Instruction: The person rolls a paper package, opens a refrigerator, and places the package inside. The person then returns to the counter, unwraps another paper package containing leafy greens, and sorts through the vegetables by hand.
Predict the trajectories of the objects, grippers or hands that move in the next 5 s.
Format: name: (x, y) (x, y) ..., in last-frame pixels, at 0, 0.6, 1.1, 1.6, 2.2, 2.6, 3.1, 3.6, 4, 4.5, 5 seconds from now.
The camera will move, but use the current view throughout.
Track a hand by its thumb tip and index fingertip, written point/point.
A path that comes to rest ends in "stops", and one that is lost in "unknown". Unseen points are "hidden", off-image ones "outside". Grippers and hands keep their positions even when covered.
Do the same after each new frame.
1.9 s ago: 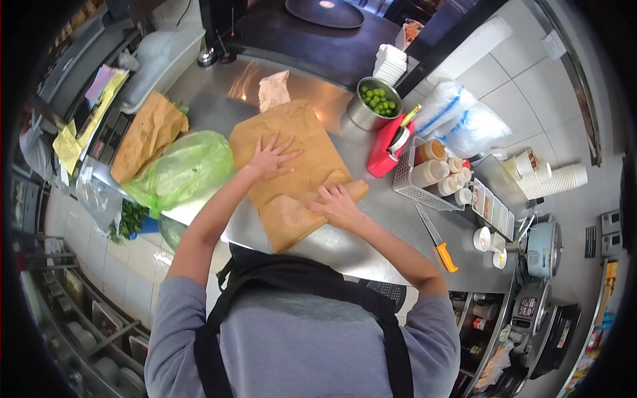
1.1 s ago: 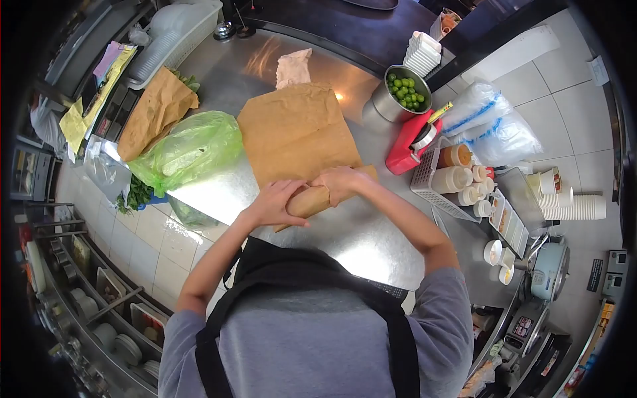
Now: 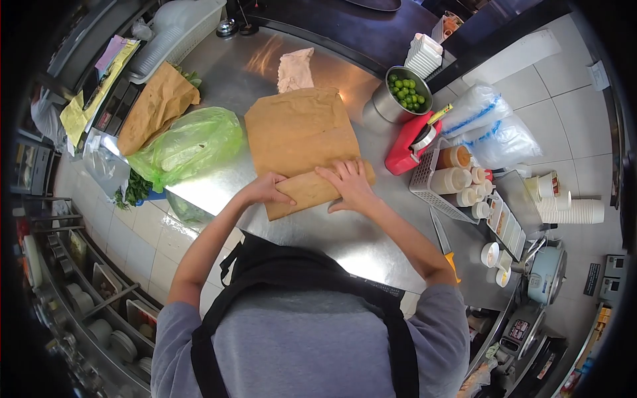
rolled brown paper package: (311, 177) (305, 165) (303, 153) (304, 145) (309, 170) (309, 165) (306, 160) (307, 162) (301, 171) (237, 178) (159, 265)
pale pink cloth: (296, 71) (296, 71) (296, 71) (296, 71) (296, 71) (296, 71) (296, 71) (296, 71) (296, 71) (296, 71) (291, 104)
left hand: (294, 205)/(294, 195) (300, 191)/(304, 175) (294, 171)/(301, 157) (311, 172)/(321, 142) (313, 199)/(322, 172) (316, 186)/(320, 162) (295, 185)/(298, 153) (295, 181)/(303, 144) (301, 189)/(295, 165) (251, 197)/(233, 163) (169, 267)/(150, 270)
right hand: (333, 210)/(320, 173) (322, 200)/(320, 163) (318, 168)/(329, 149) (326, 129)/(331, 124) (343, 128)/(346, 128) (329, 185)/(328, 158) (330, 181)/(323, 150) (321, 182)/(318, 149) (332, 176)/(338, 168) (264, 189)/(257, 159) (291, 142)/(290, 140)

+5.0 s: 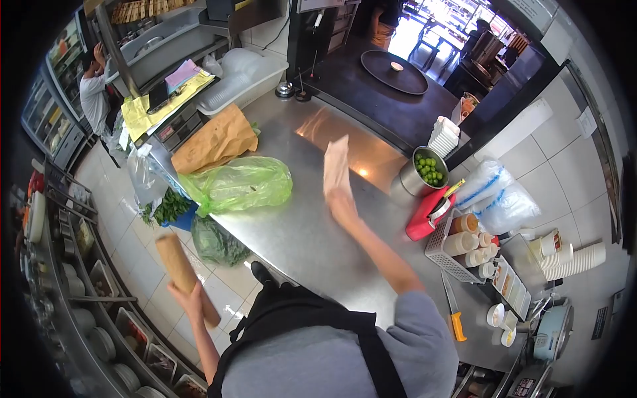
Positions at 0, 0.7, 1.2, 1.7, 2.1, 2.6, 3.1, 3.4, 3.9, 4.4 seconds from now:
rolled brown paper package: (186, 279) (229, 355) (217, 333) (232, 321) (235, 320) stops
pale pink cloth: (337, 169) (361, 236) (345, 172) (343, 174) stops
left hand: (196, 283)/(175, 279) (241, 361)/(225, 364) (230, 337)/(212, 333) (242, 324)/(228, 319) (246, 325)/(229, 327) stops
right hand: (331, 201)/(331, 199) (349, 214)/(367, 199) (333, 154)/(343, 140) (334, 156)/(341, 144) stops

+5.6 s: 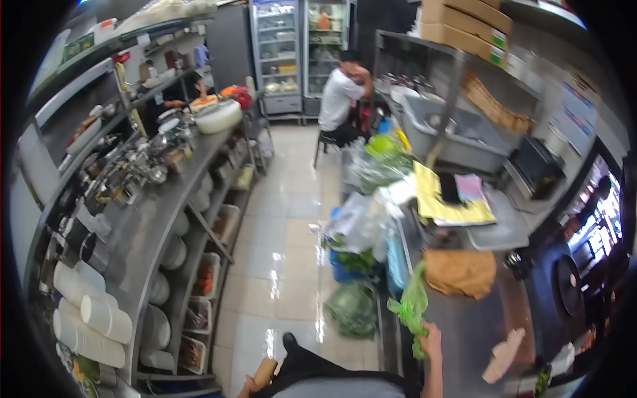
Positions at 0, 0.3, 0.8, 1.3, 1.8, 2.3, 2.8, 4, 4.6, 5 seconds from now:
rolled brown paper package: (262, 377) (232, 344) (229, 264) (234, 201) (271, 153) (289, 159) (267, 169) (299, 234) (317, 249) (317, 283)
light green plastic bag: (412, 310) (328, 239) (277, 207) (314, 172) (360, 177) (352, 167) (352, 167) (352, 167) hidden hidden
left hand: (272, 382)/(252, 374) (238, 352)/(222, 345) (229, 273)/(220, 268) (237, 209)/(232, 204) (274, 155)/(271, 150) (288, 159)/(287, 159) (264, 171)/(265, 167) (291, 235)/(305, 226) (301, 249)/(305, 238) (318, 292)/(312, 281)
right hand: (418, 337)/(421, 326) (332, 266)/(331, 257) (298, 199)/(300, 201) (325, 172)/(326, 171) (359, 167)/(362, 172) (354, 156)/(367, 152) (332, 163)/(336, 161) (311, 315)/(319, 324) (470, 315)/(489, 315) (507, 350)/(508, 350)

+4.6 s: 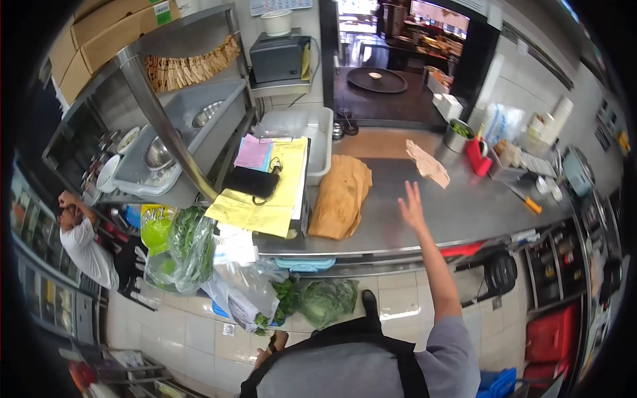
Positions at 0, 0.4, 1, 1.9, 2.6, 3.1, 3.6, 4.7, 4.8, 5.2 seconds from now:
rolled brown paper package: (276, 345) (321, 348) (339, 350) (368, 365) (356, 361) (359, 358) hidden outside outside outside
left hand: (277, 362)/(262, 356) (332, 348)/(317, 353) (352, 350)/(344, 359) (374, 358)/(378, 364) (365, 354)/(358, 369) (370, 352)/(358, 370) unknown
right hand: (400, 200)/(409, 182) (422, 162)/(423, 160) (359, 73)/(351, 66) (258, 16)/(268, 7) (266, 7)/(268, 5) outside unknown

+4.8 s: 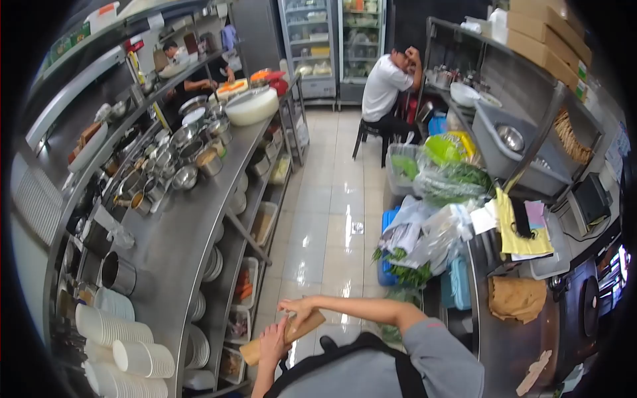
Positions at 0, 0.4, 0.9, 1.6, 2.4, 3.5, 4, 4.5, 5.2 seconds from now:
rolled brown paper package: (283, 336) (277, 297) (288, 210) (304, 116) (321, 66) (350, 49) (375, 48) (386, 38) (372, 30)
green rubber band: hidden hidden hidden hidden (321, 66) (349, 51) (374, 49) (384, 39) (371, 33)
left hand: (290, 345)/(285, 317) (288, 305)/(282, 284) (294, 216)/(294, 201) (301, 118)/(297, 112) (323, 70)/(321, 71) (319, 38)/(310, 32) (318, 33)/(319, 33) (353, 28)/(347, 24) (354, 43)/(350, 40)
right hand: (296, 333)/(278, 312) (303, 303)/(285, 278) (320, 212)/(316, 191) (305, 127)/(302, 124) (325, 62)/(326, 61) (345, 53)/(349, 52) (369, 50)/(374, 50) (378, 41)/(384, 41) (373, 34)/(369, 31)

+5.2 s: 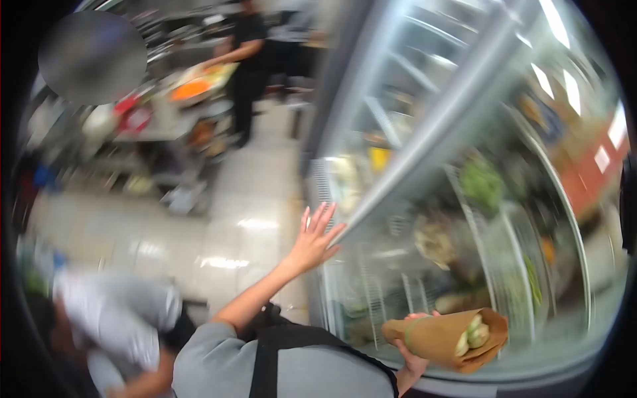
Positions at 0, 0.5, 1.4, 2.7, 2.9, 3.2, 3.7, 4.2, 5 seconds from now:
rolled brown paper package: (446, 338) (411, 306) outside hidden hidden outside (354, 378) (385, 319) hidden
green rubber band: (410, 335) (392, 327) outside hidden hidden outside (356, 373) hidden hidden
glass refrigerator door: (478, 219) (478, 219) (478, 219) (495, 310) (454, 347) (314, 278) (272, 215) (267, 177) (271, 117)
left hand: (333, 252)/(335, 228) (153, 329)/(129, 320) outside/(305, 367) unknown
right hand: (403, 345)/(431, 317) (381, 345)/(409, 314) outside unknown

